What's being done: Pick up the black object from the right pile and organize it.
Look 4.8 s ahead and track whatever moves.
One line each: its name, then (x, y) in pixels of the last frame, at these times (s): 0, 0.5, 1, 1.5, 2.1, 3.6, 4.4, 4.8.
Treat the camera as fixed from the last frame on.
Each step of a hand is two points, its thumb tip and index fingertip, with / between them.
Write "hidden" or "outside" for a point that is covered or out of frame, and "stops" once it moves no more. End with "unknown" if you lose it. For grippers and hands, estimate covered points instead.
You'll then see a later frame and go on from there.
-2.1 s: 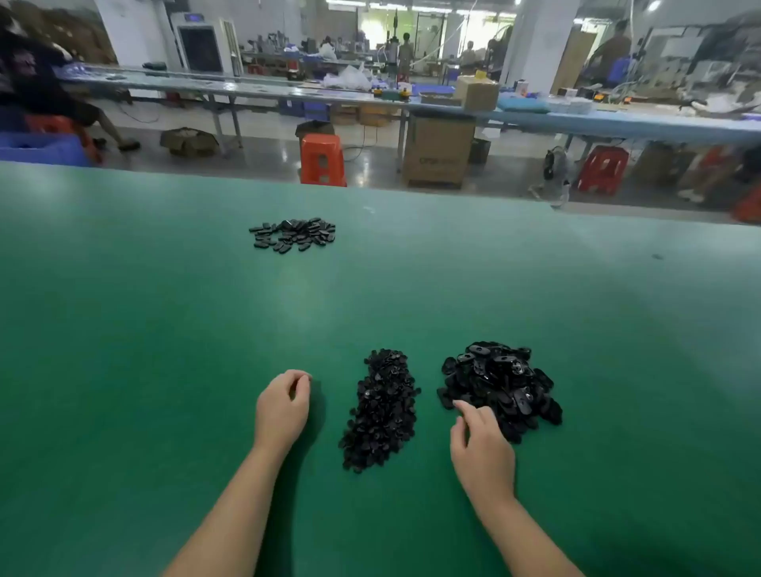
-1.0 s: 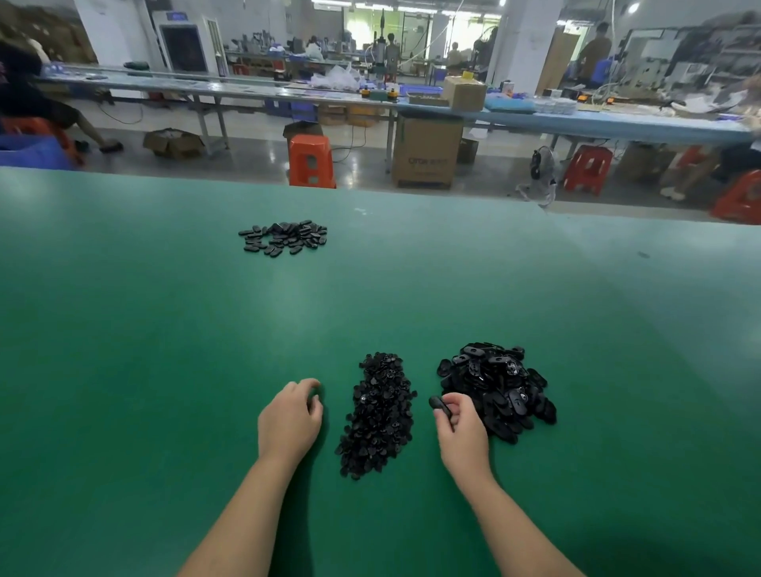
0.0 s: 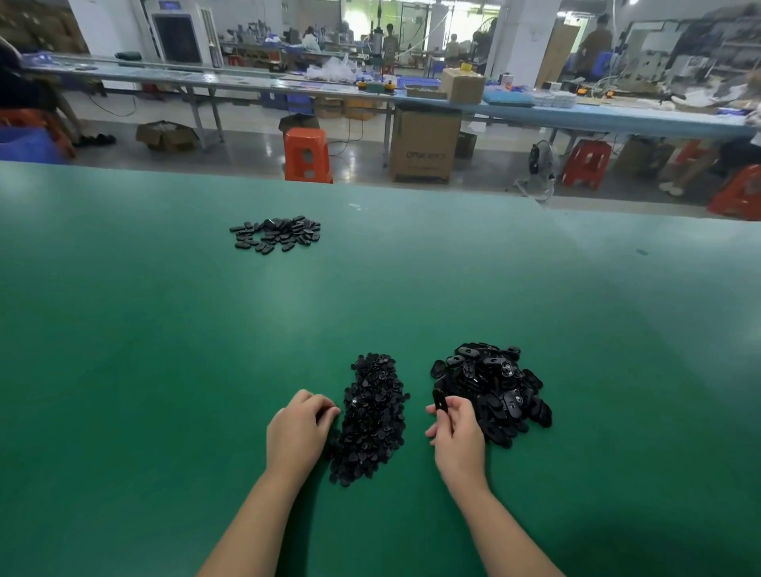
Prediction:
black oval plastic piece: (440, 400) (443, 400) (441, 408) (433, 415) (422, 419) (431, 411) stops
left hand: (335, 406)/(334, 412) (333, 411)/(331, 415) (324, 410)/(324, 410) (320, 401)/(319, 397) (308, 396)/(313, 393) (421, 411)/(421, 411) (425, 415)/(425, 418) (423, 417)/(420, 421)
right hand: (442, 412)/(439, 404) (446, 414)/(443, 401) (440, 410)/(435, 418) (433, 417)/(435, 413) (432, 415)/(430, 408) (435, 417)/(430, 414) stops

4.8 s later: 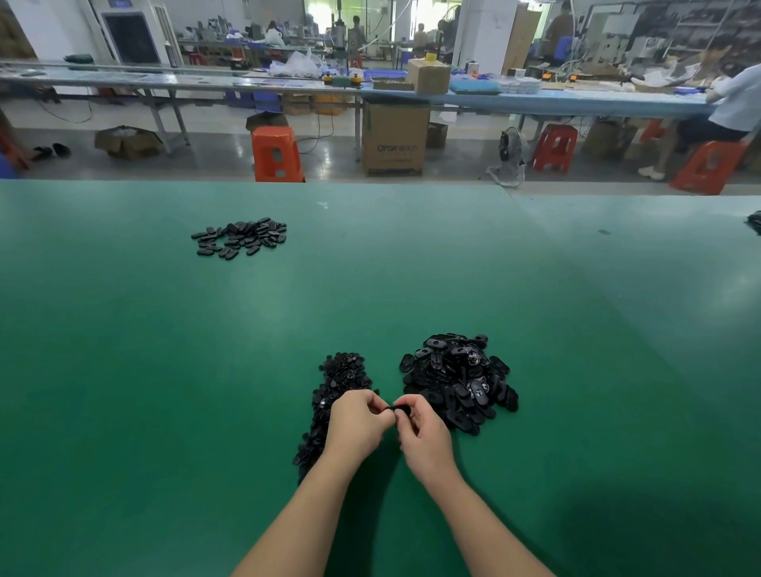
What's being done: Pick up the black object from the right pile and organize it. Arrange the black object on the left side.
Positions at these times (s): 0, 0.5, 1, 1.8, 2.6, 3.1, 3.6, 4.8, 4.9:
black oval plastic piece: (400, 409) (398, 410) (280, 385) hidden (231, 395) stops
left hand: (389, 413)/(386, 417) (389, 412)/(398, 400) (276, 389)/(270, 382) (260, 406)/(253, 395) (291, 403)/(295, 399) (295, 403)/(294, 400) (293, 400)/(296, 402) stops
right hand: (397, 413)/(393, 409) (401, 412)/(397, 408) (398, 409)/(394, 407) (396, 412)/(391, 415) (397, 415)/(390, 418) (444, 411)/(441, 403) (457, 415)/(460, 410) (450, 410)/(457, 390) (457, 409)/(462, 388)

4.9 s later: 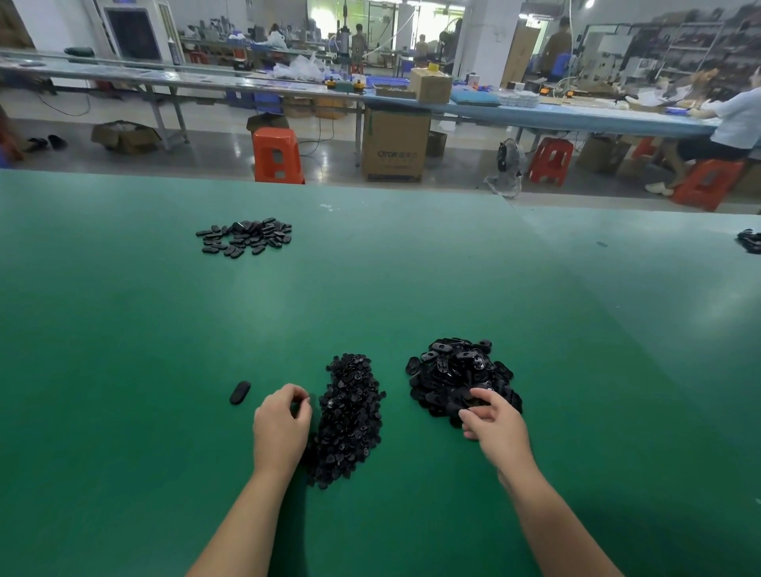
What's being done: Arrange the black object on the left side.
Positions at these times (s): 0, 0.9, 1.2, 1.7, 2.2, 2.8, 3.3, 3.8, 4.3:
black oval plastic piece: (472, 402) (402, 417) (403, 413) (399, 416) (406, 409) stops
left hand: (304, 402)/(309, 404) (307, 401)/(301, 382) (305, 401)/(301, 381) (308, 399)/(308, 392) (306, 399)/(306, 390) (304, 400)/(310, 396) (384, 403)/(391, 401) (393, 406)/(399, 401) (396, 405)/(396, 386)
right hand: (464, 412)/(469, 392) (396, 421)/(394, 419) (405, 424)/(401, 407) (404, 426)/(398, 407) (413, 419)/(408, 413) (410, 418)/(401, 407) stops

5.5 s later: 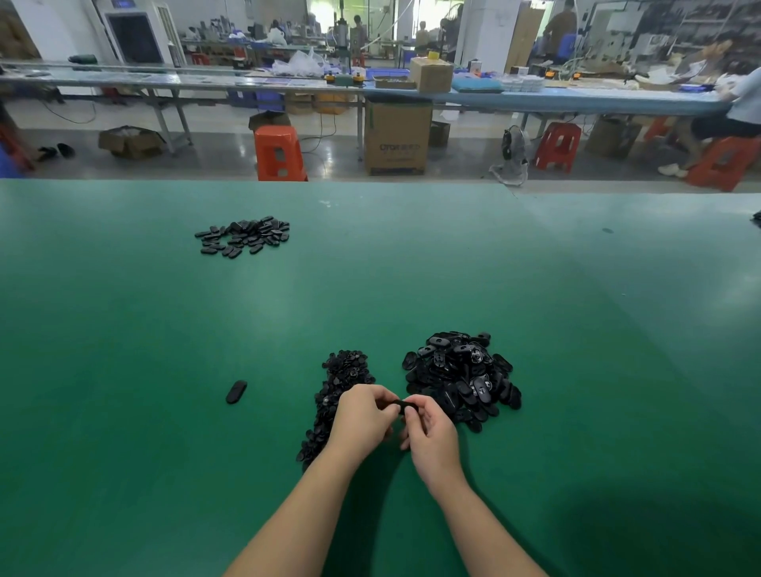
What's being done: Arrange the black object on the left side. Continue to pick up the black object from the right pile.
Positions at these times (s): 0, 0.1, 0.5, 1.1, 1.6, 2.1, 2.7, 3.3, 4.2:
black oval plastic piece: (404, 404) (405, 406) (405, 405) (405, 405) (403, 405) (259, 400) (246, 392) stops
left hand: (393, 405)/(399, 407) (394, 404)/(399, 407) (395, 403)/(398, 404) (396, 402)/(401, 403) (394, 403)/(403, 390) (258, 401)/(246, 395) (285, 395)/(293, 389) (299, 400)/(303, 403) (291, 403)/(295, 394)

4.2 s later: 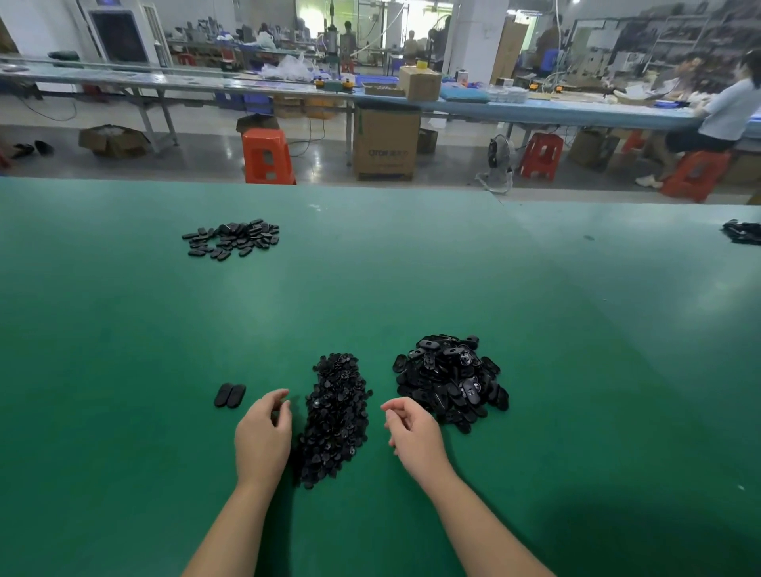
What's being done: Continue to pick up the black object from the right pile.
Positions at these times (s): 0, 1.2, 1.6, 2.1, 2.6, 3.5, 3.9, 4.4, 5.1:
black oval plastic piece: hidden (400, 394) (392, 406) (393, 407) (392, 406) (396, 405) (390, 404) stops
left hand: (282, 406)/(286, 397) (284, 408)/(290, 398) (284, 410)/(294, 400) (293, 410)/(298, 404) (320, 403)/(327, 399) (385, 408)/(388, 404) (388, 408)/(383, 406) (380, 408)/(378, 408) (374, 407)/(374, 407)
right hand: (389, 414)/(380, 413) (400, 398)/(401, 392) (399, 411)/(390, 401) (396, 412)/(391, 400) (397, 413)/(390, 403) (397, 411)/(384, 402) (396, 409)/(386, 405) (388, 412)/(382, 412) (387, 413)/(378, 410)

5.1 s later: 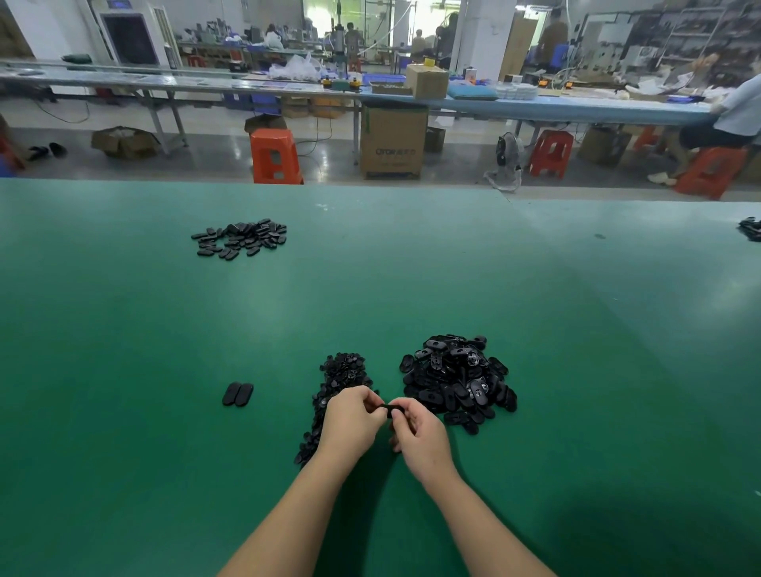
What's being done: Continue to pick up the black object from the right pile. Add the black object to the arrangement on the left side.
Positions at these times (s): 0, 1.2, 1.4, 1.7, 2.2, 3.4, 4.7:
black oval plastic piece: (231, 394) (231, 394) (231, 394) (231, 394) (231, 394) (205, 383) (207, 384)
black oval plastic piece: (244, 395) (244, 395) (244, 395) (244, 395) (244, 395) (218, 383) (220, 384)
black oval plastic piece: (394, 409) (393, 408) (392, 408) (395, 406) (393, 408) (231, 382) (234, 382)
left hand: (381, 407)/(381, 407) (378, 406)/(384, 401) (379, 406)/(385, 402) (385, 402)/(393, 393) (375, 430)/(384, 415) (243, 401)/(228, 383) (295, 403)/(294, 397)

